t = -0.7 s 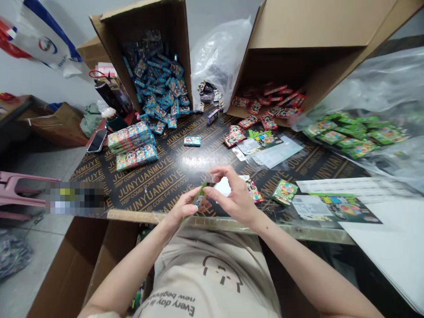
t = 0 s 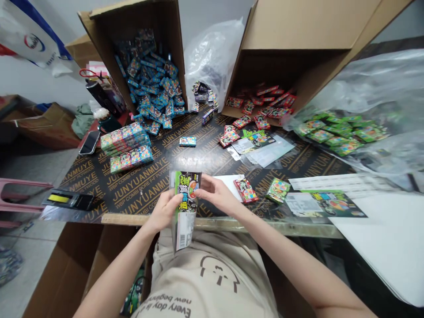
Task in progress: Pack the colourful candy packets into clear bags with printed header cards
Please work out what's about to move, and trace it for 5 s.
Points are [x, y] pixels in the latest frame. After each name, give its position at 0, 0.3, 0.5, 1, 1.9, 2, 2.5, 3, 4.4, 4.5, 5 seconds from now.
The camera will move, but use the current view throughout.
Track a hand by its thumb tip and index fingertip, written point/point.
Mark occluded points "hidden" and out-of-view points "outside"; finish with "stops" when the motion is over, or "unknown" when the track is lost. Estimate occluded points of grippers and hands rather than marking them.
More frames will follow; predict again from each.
clear bag with printed card: [185, 207] [189, 204] [182, 188] [195, 184] [200, 195] [199, 197] [201, 199] [200, 200] [160, 187] [160, 187] [163, 192]
blue candy packet: [187, 141] [187, 141] [187, 141] [187, 141] [187, 141] [187, 141] [187, 141] [187, 141] [178, 147] [174, 168] [199, 188]
left hand: [184, 192]/[189, 196] [184, 189]/[176, 202] [174, 178]/[176, 183] [184, 174]/[187, 165] [189, 186]/[191, 181] [190, 190]/[192, 187] [192, 188]/[194, 190] [195, 191]/[194, 192] [154, 176]/[149, 171] [163, 171]/[163, 167] [185, 206]/[182, 173]
right hand: [194, 191]/[190, 177] [192, 189]/[190, 185] [189, 211]/[190, 203] [201, 171]/[203, 165] [208, 175]/[205, 174] [208, 185]/[204, 183] [208, 183]/[204, 184] [210, 192]/[206, 188] [181, 155]/[180, 143] [175, 173]/[173, 158] [197, 201]/[194, 176]

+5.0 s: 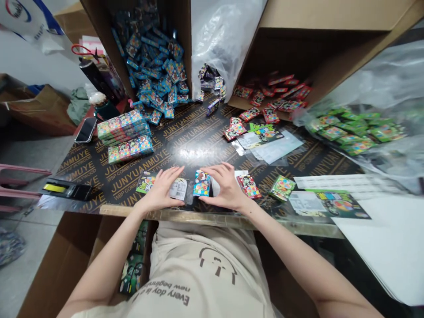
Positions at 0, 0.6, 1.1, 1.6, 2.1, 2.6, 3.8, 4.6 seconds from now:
clear bag with printed card: [164, 187] [172, 188] [173, 187] [175, 181] [165, 182] [171, 179] [166, 182] [166, 182]
dark purple candy packet: [213, 106] [213, 106] [213, 106] [212, 105] [197, 152] [199, 177] hidden hidden
red candy packet: [234, 132] [234, 132] [234, 132] [234, 132] [234, 132] [234, 132] [192, 176] [188, 180]
left hand: [186, 202]/[185, 167] [184, 201]/[183, 165] [190, 195]/[188, 172] [190, 194]/[190, 172] [181, 190]/[180, 164] [188, 190]/[181, 154] [192, 172]/[189, 176] [191, 178]/[195, 178]
right hand: [200, 197]/[198, 172] [195, 205]/[196, 172] [214, 137]/[225, 119] [205, 113]/[207, 102] [197, 162]/[193, 142] [197, 189]/[189, 162] [203, 181]/[195, 161] [193, 198]/[192, 157]

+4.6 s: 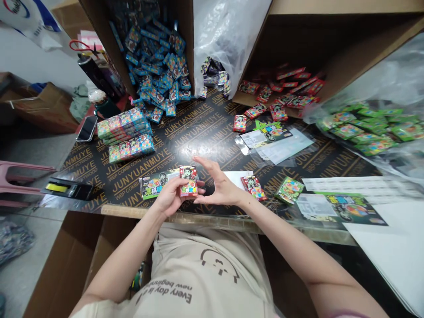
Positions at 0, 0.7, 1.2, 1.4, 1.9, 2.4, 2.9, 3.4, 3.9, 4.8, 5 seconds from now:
clear bag with printed card: [166, 185] [172, 184] [172, 186] [173, 185] [176, 187] [172, 189] [172, 189] [172, 187] [179, 188] [200, 194] [202, 194]
red candy packet: [189, 182] [202, 181] hidden hidden hidden hidden hidden hidden hidden hidden hidden
green candy packet: hidden hidden hidden [367, 134] [275, 161] [205, 184] [199, 186] [202, 199] [207, 187] hidden hidden
left hand: [191, 181]/[197, 180] [184, 195]/[180, 163] [191, 190]/[185, 166] [192, 190]/[187, 168] [204, 185]/[198, 167] [204, 187]/[200, 190] [197, 185]/[191, 180] [198, 189]/[191, 166] [185, 201]/[184, 164] [185, 167]/[187, 166] [191, 172]/[189, 170]
right hand: [193, 202]/[193, 159] [199, 194]/[197, 162] [255, 145]/[267, 128] [327, 135]/[362, 115] [294, 153]/[282, 161] [203, 206]/[209, 165] [204, 199]/[209, 181] [207, 209]/[202, 182] [207, 202]/[203, 169] [211, 162]/[216, 145] [209, 166]/[210, 163]

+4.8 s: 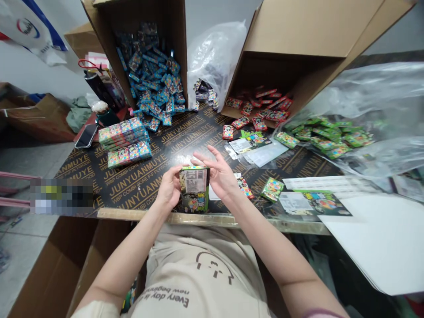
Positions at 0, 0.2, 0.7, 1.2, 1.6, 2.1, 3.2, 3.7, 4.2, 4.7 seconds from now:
clear bag with printed card: [195, 189] [196, 187] [201, 190] [201, 191] [201, 192] [201, 193] [198, 192] [174, 183] [159, 189] [191, 182]
left hand: [181, 166]/[183, 166] [187, 169]/[185, 168] [195, 171]/[192, 170] [191, 174]/[201, 173] [199, 177]/[200, 175] [198, 176]/[200, 177] [194, 175]/[196, 172] [177, 194]/[185, 173] [177, 205]/[179, 190] [181, 169]/[179, 160]
right hand: [203, 161]/[207, 148] [201, 164]/[202, 162] [204, 168]/[205, 166] [210, 173]/[208, 167] [210, 179]/[209, 179] [215, 168]/[216, 171] [192, 166]/[190, 155] [237, 174]/[236, 174] [243, 172]/[237, 170] [214, 164]/[220, 147]

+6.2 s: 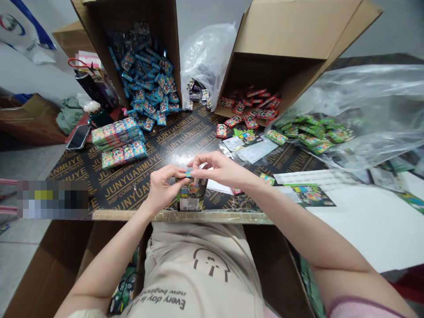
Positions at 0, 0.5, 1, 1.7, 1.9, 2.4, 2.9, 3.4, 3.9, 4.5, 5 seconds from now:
clear bag with printed card: [192, 190] [191, 189] [153, 155] [120, 153] stops
white sticker sheet: [221, 185] [221, 185] [221, 185] [216, 174] [216, 179] [208, 166] [206, 181] [158, 199] [171, 185] [211, 183] [219, 198]
left hand: [189, 179]/[187, 180] [193, 176]/[185, 180] [151, 168]/[149, 160] [143, 157]/[139, 148] [188, 177]/[186, 169] [181, 175]/[192, 173] [182, 184]/[198, 186] [183, 199]/[181, 188] [177, 195]/[158, 175] [195, 182]/[193, 182] [200, 188]/[194, 187]
right hand: [190, 172]/[197, 176] [187, 172]/[193, 166] [225, 152]/[228, 147] [219, 187]/[219, 165] [219, 180]/[217, 170] [233, 172]/[225, 165] [213, 179]/[214, 167] [205, 196]/[205, 179] [205, 176]/[207, 166] [220, 184]/[216, 183] [227, 182]/[226, 194]

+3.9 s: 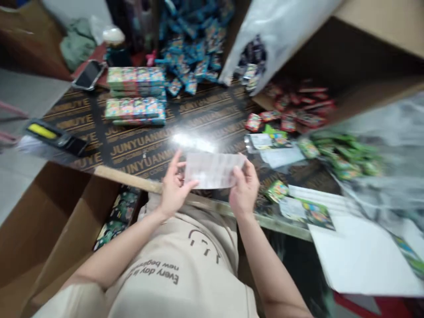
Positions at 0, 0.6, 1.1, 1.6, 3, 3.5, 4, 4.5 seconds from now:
white sticker sheet: [212, 170] [280, 186] [280, 205] [275, 189] [283, 195] stops
red candy packet: hidden hidden hidden [327, 196] [294, 190] stops
clear bag with printed card: [270, 139] [270, 139] [270, 139] [270, 139] [222, 152] [218, 170] [211, 166] [213, 162]
left hand: [199, 179]/[180, 151] [224, 172]/[219, 170] [228, 179]/[218, 176] [235, 168]/[223, 166] [234, 134]/[250, 149] [251, 173]/[252, 165] [243, 157]/[237, 163] [231, 146]/[213, 157]
right hand: [236, 168]/[238, 156] [251, 181]/[245, 179] [260, 182]/[251, 193] [291, 197]/[306, 186] [236, 187]/[229, 186] [261, 154]/[267, 157] [261, 147]/[269, 125] [240, 165]/[230, 149]

